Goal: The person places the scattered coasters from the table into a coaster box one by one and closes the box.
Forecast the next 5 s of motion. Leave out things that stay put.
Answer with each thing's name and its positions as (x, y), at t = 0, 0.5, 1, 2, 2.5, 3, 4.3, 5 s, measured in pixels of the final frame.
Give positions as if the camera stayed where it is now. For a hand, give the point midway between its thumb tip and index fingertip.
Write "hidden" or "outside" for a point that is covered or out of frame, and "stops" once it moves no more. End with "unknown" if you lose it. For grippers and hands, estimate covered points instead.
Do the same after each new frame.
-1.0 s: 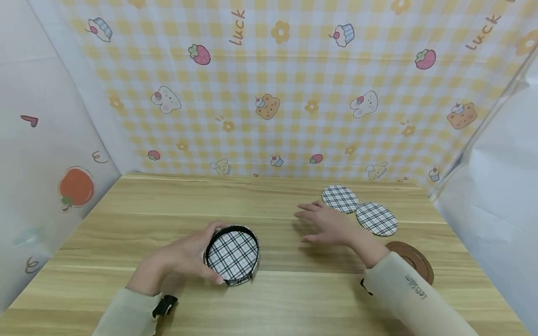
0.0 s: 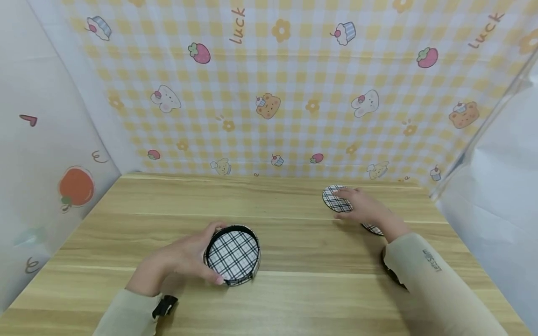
black and white plaid coaster: (340, 199) (340, 198) (340, 198) (337, 200) (335, 200) (330, 203) (306, 218) (284, 228)
right hand: (332, 205) (338, 198) (337, 200) (333, 205) (332, 204) (327, 207) (302, 223) (281, 234)

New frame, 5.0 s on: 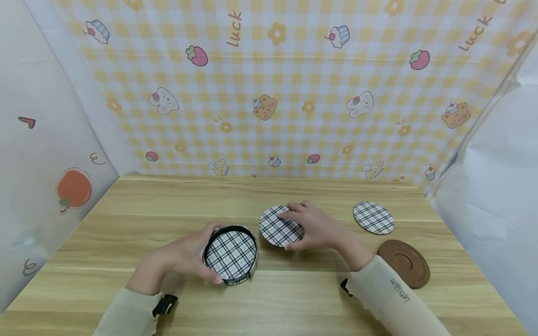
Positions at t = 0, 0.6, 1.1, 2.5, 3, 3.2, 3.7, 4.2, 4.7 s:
black and white plaid coaster: (282, 227) (261, 237) (241, 246) (229, 252) stops
right hand: (278, 233) (259, 244) (239, 255) (226, 260) (239, 251) (256, 245) (291, 243) (321, 238) (345, 233)

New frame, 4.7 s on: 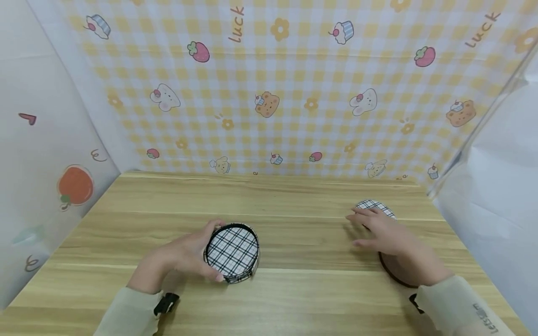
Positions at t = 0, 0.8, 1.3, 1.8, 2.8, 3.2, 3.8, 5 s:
black and white plaid coaster: (376, 215) (374, 216) (374, 216) (374, 216) (371, 217) (367, 217) (358, 216) (326, 216)
right hand: (347, 232) (363, 217) (368, 218) (368, 219) (365, 220) (360, 220) (351, 218) (320, 218)

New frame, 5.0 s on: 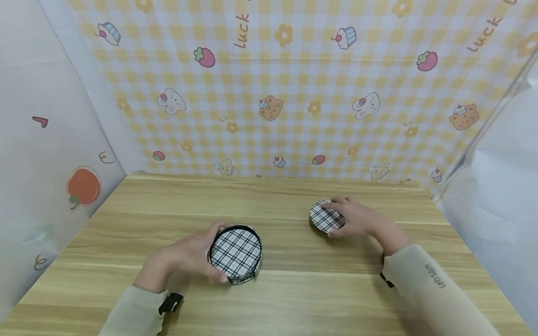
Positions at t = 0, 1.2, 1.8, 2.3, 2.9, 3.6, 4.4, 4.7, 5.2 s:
black and white plaid coaster: (329, 217) (282, 230) (251, 242) (235, 249) stops
right hand: (323, 220) (276, 235) (246, 250) (230, 257) (225, 259) (226, 260) (249, 257) (268, 254) (300, 249)

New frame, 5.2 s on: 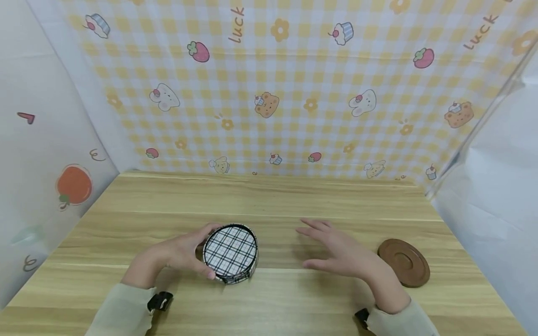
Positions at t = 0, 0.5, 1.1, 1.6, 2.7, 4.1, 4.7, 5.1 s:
round brown wooden lid: (403, 262) (403, 262) (403, 262) (403, 262) (401, 262) (378, 252) (359, 244) (344, 240)
right hand: (297, 248) (334, 242) (379, 250) (397, 261) (396, 266) (374, 257) (355, 249) (341, 245)

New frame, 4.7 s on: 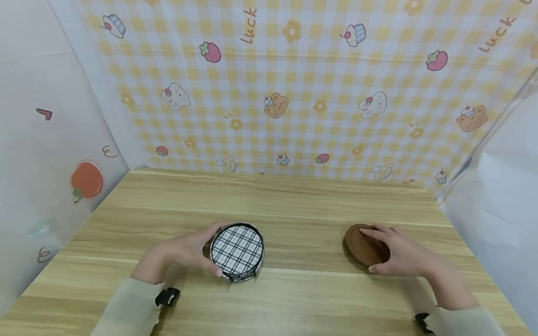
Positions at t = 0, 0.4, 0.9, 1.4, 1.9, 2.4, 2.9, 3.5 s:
round brown wooden lid: (368, 246) (353, 242) (332, 240) (311, 238) (290, 238) (267, 238) (243, 243) (237, 245)
right hand: (362, 252) (348, 247) (327, 244) (306, 243) (285, 243) (262, 244) (239, 250) (232, 252)

